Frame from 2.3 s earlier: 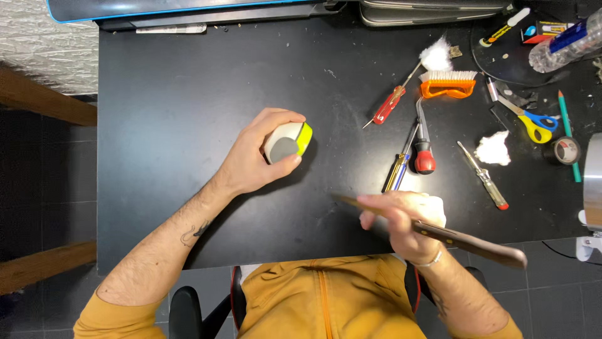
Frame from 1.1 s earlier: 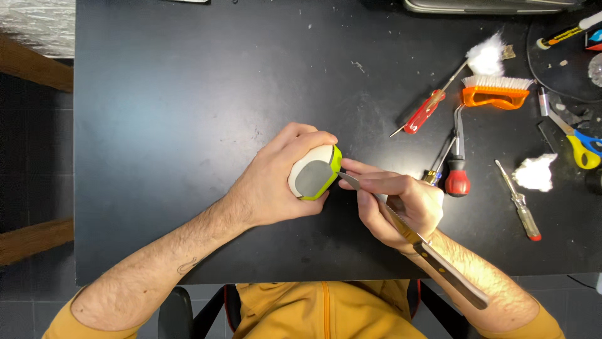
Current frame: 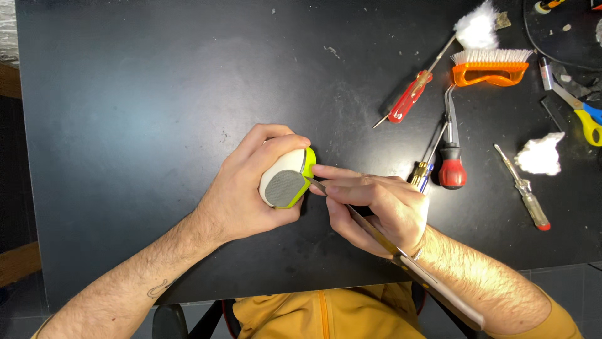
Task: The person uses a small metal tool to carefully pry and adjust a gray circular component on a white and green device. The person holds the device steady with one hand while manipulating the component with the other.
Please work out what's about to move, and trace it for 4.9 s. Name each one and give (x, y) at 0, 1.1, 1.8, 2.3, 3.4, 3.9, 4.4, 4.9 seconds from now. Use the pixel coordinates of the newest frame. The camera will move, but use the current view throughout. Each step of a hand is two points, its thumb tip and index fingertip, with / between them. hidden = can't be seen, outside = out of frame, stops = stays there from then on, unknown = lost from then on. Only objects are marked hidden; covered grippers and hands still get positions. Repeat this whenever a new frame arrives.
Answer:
wooden-handled serrated knife: (390, 249) (410, 234) (421, 218) (411, 223) (430, 200) (428, 197) (427, 191) (428, 207)
left hand: (298, 197)/(308, 146) (294, 197)/(305, 143) (301, 197)/(314, 149) (301, 199)/(313, 147) (300, 199)/(320, 156) stops

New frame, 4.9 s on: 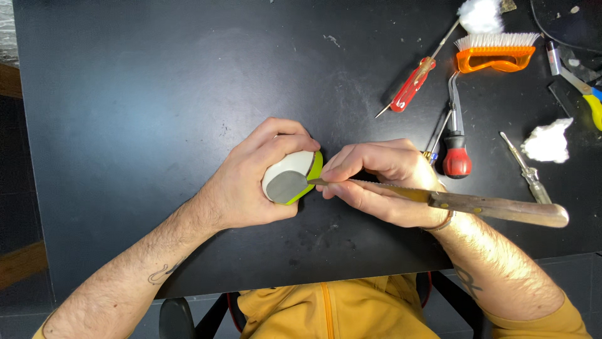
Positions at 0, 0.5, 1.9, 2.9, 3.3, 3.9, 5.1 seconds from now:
wooden-handled serrated knife: (429, 198) (430, 194) (426, 183) (410, 224) (398, 258) (406, 240) (396, 252)
left hand: (299, 195)/(317, 148) (300, 196)/(318, 150) (301, 195)/(317, 147) (308, 194)/(313, 143) (309, 204)/(315, 143) (313, 201)/(317, 150) (307, 197)/(314, 150)
right hand: (332, 185)/(333, 190) (334, 186)/(335, 189) (332, 181)/(332, 184) (330, 192)/(323, 189) (319, 206)/(321, 204) (327, 202)/(320, 196) (324, 202)/(325, 200)

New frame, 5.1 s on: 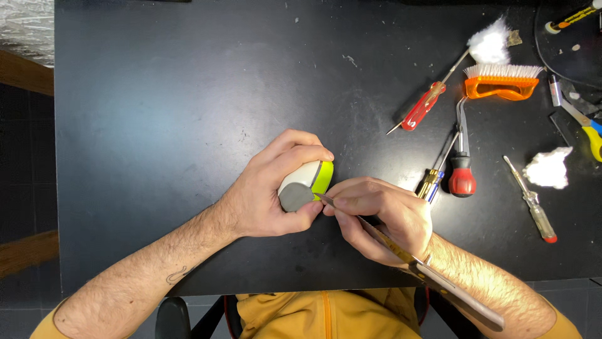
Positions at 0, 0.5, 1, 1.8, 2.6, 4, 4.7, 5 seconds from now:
white and green device with gray cap: (306, 185) (306, 183) (302, 173) (299, 175) (297, 174) (299, 179) stops
wooden-handled serrated knife: (406, 259) (407, 259) (500, 286) (495, 197) hidden (501, 191) stops
curved metal tweezers: (462, 127) (462, 127) (462, 127) (462, 127) (462, 114) (330, 192) (328, 198) (334, 206)
left hand: (320, 203)/(331, 159) (322, 199)/(331, 156) (321, 185)/(326, 148) (318, 186)/(321, 151) (318, 188)/(322, 150) (331, 200)/(319, 153) stops
right hand: (339, 208)/(341, 206) (341, 203)/(341, 202) (425, 230)/(399, 253) (497, 212)/(509, 227) (468, 120)/(475, 121) (340, 200)/(339, 192) (338, 207)/(338, 195) (334, 204)/(334, 192)

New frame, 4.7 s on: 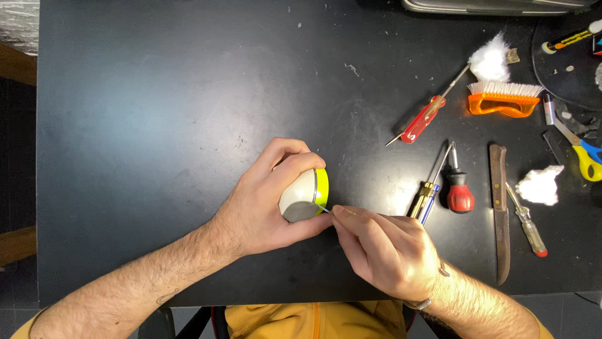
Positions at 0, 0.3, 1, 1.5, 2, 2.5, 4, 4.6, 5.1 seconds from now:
curved metal tweezers: (330, 213) (337, 222) (354, 228) (341, 214) (341, 215) (340, 213) (333, 218) (332, 216) (330, 215)
right hand: (340, 223)/(341, 210) (337, 220)/(337, 208) (355, 222)/(364, 224) (343, 218)/(350, 220) (340, 229)/(348, 223) (341, 225)/(347, 219) (344, 215)/(340, 214) (344, 224)/(342, 215) (341, 218)/(340, 211)

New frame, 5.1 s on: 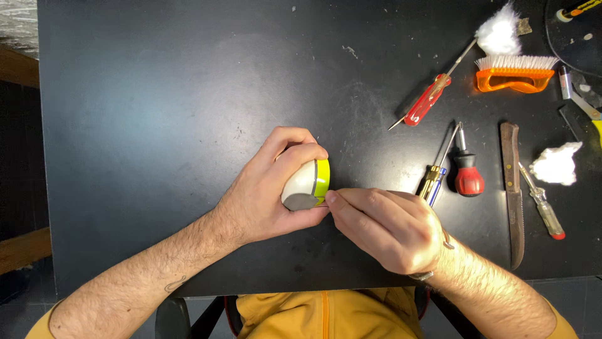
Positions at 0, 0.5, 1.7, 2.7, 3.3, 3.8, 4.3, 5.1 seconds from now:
right hand: (338, 206)/(337, 199) (345, 212)/(335, 197) (334, 201)/(335, 197) (337, 196)/(336, 195) (336, 203)/(338, 201) (335, 201)/(337, 199) (331, 199)/(333, 195) (344, 218)/(334, 202)

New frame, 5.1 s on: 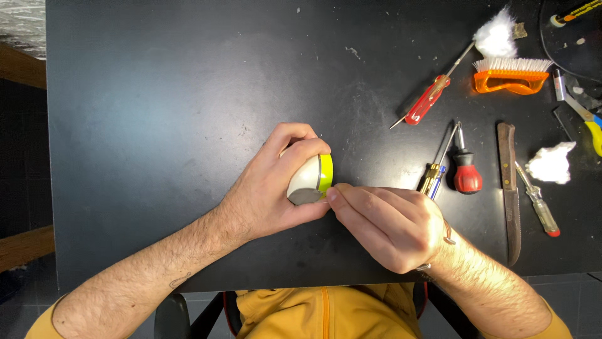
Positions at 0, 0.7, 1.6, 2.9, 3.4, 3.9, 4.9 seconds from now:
curved metal tweezers: (325, 197) (332, 195) (330, 193) (330, 195) (332, 195) (333, 195) (338, 188)
left hand: (333, 195)/(329, 156) (334, 195)/(326, 148) (334, 202)/(330, 151) (339, 216)/(329, 150) (342, 212)/(331, 149) (342, 215)/(331, 149) (328, 210)/(328, 141)
right hand: (348, 210)/(337, 195) (347, 201)/(347, 195) (352, 204)/(342, 192) (344, 208)/(342, 194) (352, 211)/(344, 194) (344, 201)/(345, 194) (352, 192)/(351, 188)

